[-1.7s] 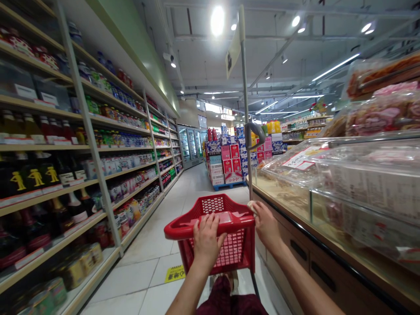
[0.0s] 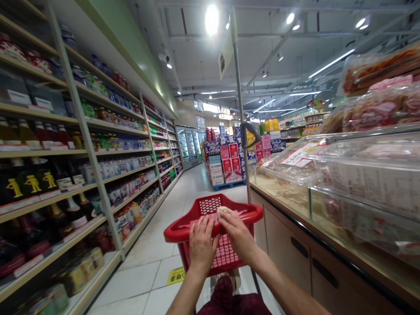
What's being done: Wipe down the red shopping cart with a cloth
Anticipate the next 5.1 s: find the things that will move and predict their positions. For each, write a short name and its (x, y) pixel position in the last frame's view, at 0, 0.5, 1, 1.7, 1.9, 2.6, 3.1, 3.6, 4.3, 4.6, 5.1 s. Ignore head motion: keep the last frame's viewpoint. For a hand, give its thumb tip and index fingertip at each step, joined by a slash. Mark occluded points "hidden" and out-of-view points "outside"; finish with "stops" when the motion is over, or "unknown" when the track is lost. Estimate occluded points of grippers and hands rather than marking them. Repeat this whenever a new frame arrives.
red shopping cart: (215, 233) (217, 232) (216, 231) (210, 231) (214, 231) (214, 232) (216, 230) (219, 229) (224, 229) (221, 230) (220, 230)
small white cloth: (223, 211) (240, 205) (227, 206) (223, 222) (196, 225) (226, 221) (206, 222) (206, 222) (211, 220) (230, 222) (225, 218)
left hand: (216, 232)/(215, 218) (211, 232)/(206, 216) (220, 228)/(218, 210) (217, 226)/(217, 212) (198, 225)/(202, 214) (218, 222)/(221, 212) (212, 221)/(213, 211) (212, 222)/(212, 211) (215, 220)/(218, 210) (222, 223)/(226, 211) (220, 220)/(222, 212)
right hand: (234, 220)/(223, 212) (236, 213)/(227, 207) (229, 215)/(224, 203) (229, 216)/(227, 202) (232, 215)/(230, 202) (235, 218)/(232, 205) (238, 220)/(236, 205) (238, 221)/(235, 206) (241, 220)/(234, 210) (240, 220)/(236, 206) (244, 218)/(238, 208)

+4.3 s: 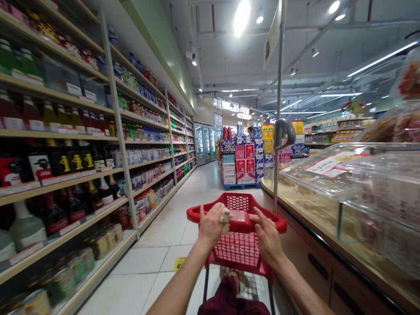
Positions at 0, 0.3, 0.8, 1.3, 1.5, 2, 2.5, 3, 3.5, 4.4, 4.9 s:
small white cloth: (225, 218) (244, 224) (240, 218) (219, 215) (249, 221) (237, 218) (222, 215) (237, 225) (227, 221) (213, 219) (219, 219)
left hand: (229, 219)/(233, 209) (236, 223)/(240, 212) (234, 219)/(237, 212) (227, 218)/(230, 211) (240, 222)/(244, 215) (236, 221)/(239, 213) (231, 219)/(234, 210) (229, 225)/(232, 214) (224, 226)/(228, 215) (222, 222)/(226, 212) (221, 223)/(225, 213)

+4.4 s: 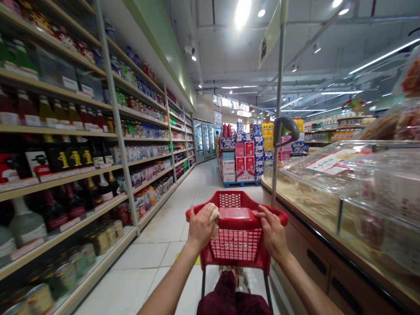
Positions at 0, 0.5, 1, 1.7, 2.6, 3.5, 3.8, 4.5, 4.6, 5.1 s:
red shopping cart: (236, 227) (237, 228) (235, 228) (234, 228) (221, 211) (217, 210) (210, 209) (212, 214) (212, 216) (218, 218)
small white cloth: (214, 216) (220, 215) (238, 221) (213, 217) (238, 212) (242, 216) (222, 211) (226, 214) (210, 218) (200, 223)
left hand: (223, 219)/(226, 209) (222, 219)/(225, 209) (228, 223)/(231, 212) (213, 215)/(215, 211) (238, 214)/(240, 207) (242, 218)/(245, 210) (226, 213)/(230, 206) (218, 221)/(225, 211) (211, 223)/(218, 213) (198, 229)/(206, 219)
right hand: (263, 220)/(259, 207) (264, 220)/(259, 208) (264, 220)/(259, 208) (261, 218)/(257, 208) (243, 205)/(237, 202) (251, 207)/(247, 211) (253, 200)/(250, 206) (257, 203)/(256, 208) (259, 202)/(257, 208) (243, 212)/(240, 212)

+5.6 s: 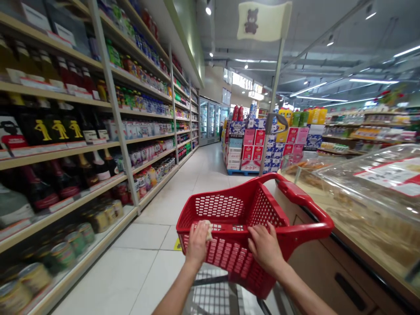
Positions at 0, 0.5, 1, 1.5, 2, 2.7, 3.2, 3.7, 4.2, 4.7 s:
small white cloth: (208, 230) (207, 231) (199, 230) (206, 232) (228, 234) (257, 227) (259, 226) (269, 226) (291, 224) (302, 249)
left hand: (198, 237)/(205, 225) (193, 239)/(203, 227) (200, 237)/(208, 224) (202, 237)/(209, 225) (215, 239)/(226, 227) (251, 243)/(246, 217) (217, 247)/(219, 228) stops
right hand: (255, 235)/(250, 229) (255, 241)/(248, 232) (257, 243)/(249, 233) (259, 241)/(251, 231) (259, 241)/(251, 231) (253, 230)/(253, 215) (270, 237)/(260, 228) (286, 239)/(273, 228) (304, 240)/(290, 224) (318, 273)/(304, 251)

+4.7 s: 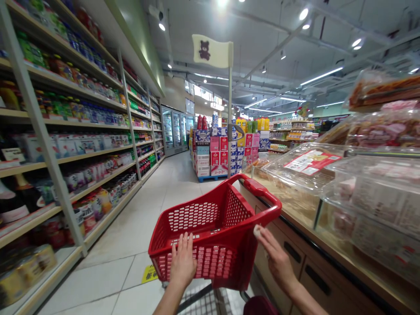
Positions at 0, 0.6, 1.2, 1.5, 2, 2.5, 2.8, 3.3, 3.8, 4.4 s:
small white cloth: (257, 232) (259, 211) (245, 237) (253, 210) (231, 219) (239, 213) (241, 211) (232, 215) (241, 208) (213, 224)
right hand: (270, 246)/(258, 232) (266, 236)/(255, 224) (258, 242)/(246, 233) (255, 220)/(244, 212) (242, 224)/(233, 219) (251, 219)/(241, 213) (247, 219)/(238, 214) (242, 221)/(233, 216) (240, 220)/(233, 213) (219, 230)/(212, 225)

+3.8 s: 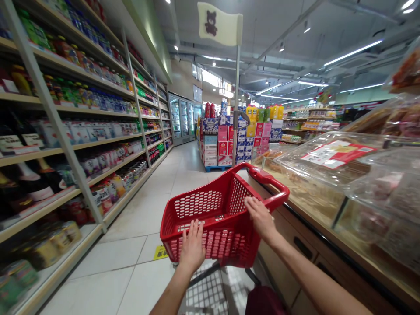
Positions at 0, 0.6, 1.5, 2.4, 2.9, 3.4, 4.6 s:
small white cloth: (249, 200) (219, 215) (221, 221) (193, 225) (180, 226) (163, 232) (172, 227)
left hand: (199, 248)/(202, 224) (196, 251)/(199, 226) (213, 226)/(217, 216) (177, 239)/(187, 225) (175, 239)/(182, 225) (171, 238)/(176, 224) (181, 232)/(186, 218)
right hand: (248, 213)/(240, 205) (225, 221)/(218, 216) (224, 220)/(221, 206) (223, 223)/(220, 215) (232, 215)/(229, 210) (230, 220)/(225, 213) (241, 213)/(237, 206)

